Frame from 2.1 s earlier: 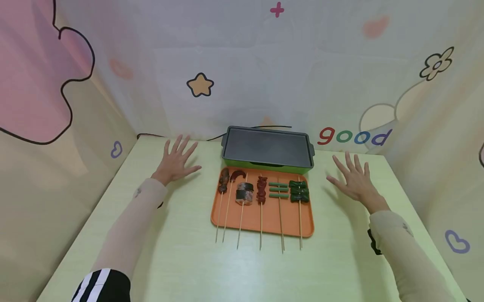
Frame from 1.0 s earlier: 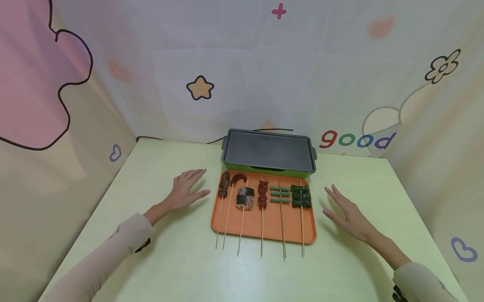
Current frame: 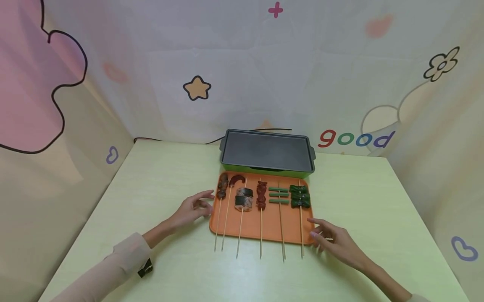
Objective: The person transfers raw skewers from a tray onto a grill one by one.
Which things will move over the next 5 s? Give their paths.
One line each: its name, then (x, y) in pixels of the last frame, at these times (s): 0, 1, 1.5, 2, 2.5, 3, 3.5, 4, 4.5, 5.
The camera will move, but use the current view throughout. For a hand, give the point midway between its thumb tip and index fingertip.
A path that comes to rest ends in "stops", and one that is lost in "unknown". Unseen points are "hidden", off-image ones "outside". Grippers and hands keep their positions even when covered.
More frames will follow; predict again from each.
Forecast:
green pepper skewer: (300, 197) (300, 197) (300, 198) (300, 198) (297, 194) (290, 176) (294, 156) (297, 147) (298, 152) (300, 152)
right hand: (307, 222) (301, 230) (301, 232) (304, 235) (307, 237) (298, 224) (295, 199) (298, 184) (301, 184) (303, 185)

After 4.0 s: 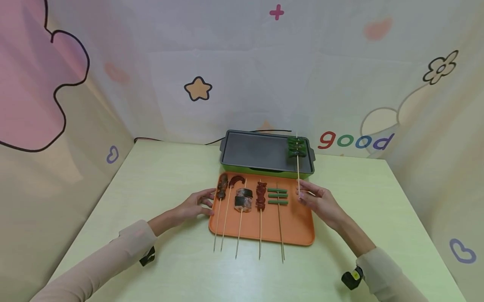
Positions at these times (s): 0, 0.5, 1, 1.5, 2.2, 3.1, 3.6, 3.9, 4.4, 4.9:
green bean skewer: (278, 197) (278, 197) (278, 197) (278, 197) (278, 197) (279, 196) (279, 194) (277, 191) (272, 181) (277, 157)
left hand: (220, 197) (220, 197) (218, 193) (221, 179) stops
right hand: (298, 185) (300, 185) (302, 186) (303, 188) (295, 226) (285, 236) (287, 237) (289, 238) (287, 232) (283, 205)

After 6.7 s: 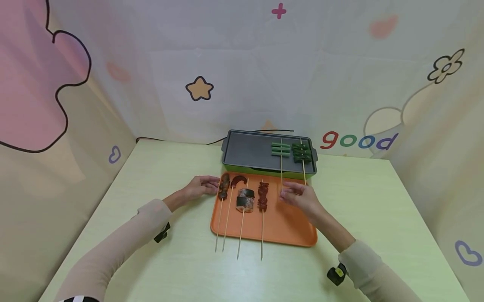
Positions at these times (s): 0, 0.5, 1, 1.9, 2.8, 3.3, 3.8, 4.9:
red meat skewer: (263, 197) (263, 197) (263, 197) (263, 197) (264, 196) (265, 197) (259, 183) (261, 145)
right hand: (282, 186) (286, 196) (283, 221) (270, 235) (271, 234) (275, 237) (272, 231) (262, 184)

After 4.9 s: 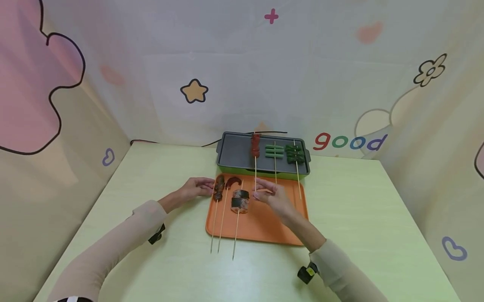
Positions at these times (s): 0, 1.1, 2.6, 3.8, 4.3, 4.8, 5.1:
brown meat skewer: (219, 189) (219, 189) (219, 189) (219, 189) (219, 189) (213, 183) (206, 174)
left hand: (218, 184) (218, 184) (216, 189) (219, 229) (217, 230) (213, 228) (212, 221)
right hand: (256, 185) (262, 181) (307, 198) stops

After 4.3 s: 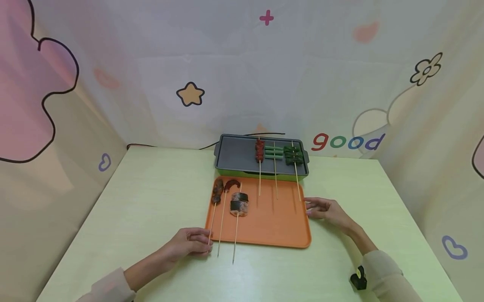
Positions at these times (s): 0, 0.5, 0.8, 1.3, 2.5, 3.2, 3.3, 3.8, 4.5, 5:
brown meat skewer: (217, 192) (212, 186) (204, 177) (213, 152) (225, 147) stops
left hand: (216, 234) (212, 232) (210, 225) (218, 199) (224, 180) (218, 206) (217, 212) (218, 231) (224, 233) (226, 231)

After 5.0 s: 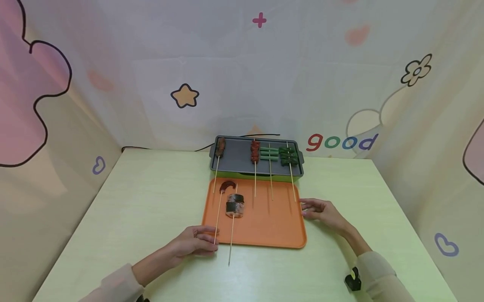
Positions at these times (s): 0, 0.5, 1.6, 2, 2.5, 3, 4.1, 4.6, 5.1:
curved red tentacle skewer: (224, 186) (225, 186) (233, 158) (230, 143) stops
left hand: (222, 232) (221, 233) (228, 210) (230, 187) (230, 176) (230, 176) (222, 185) (221, 230) (229, 241)

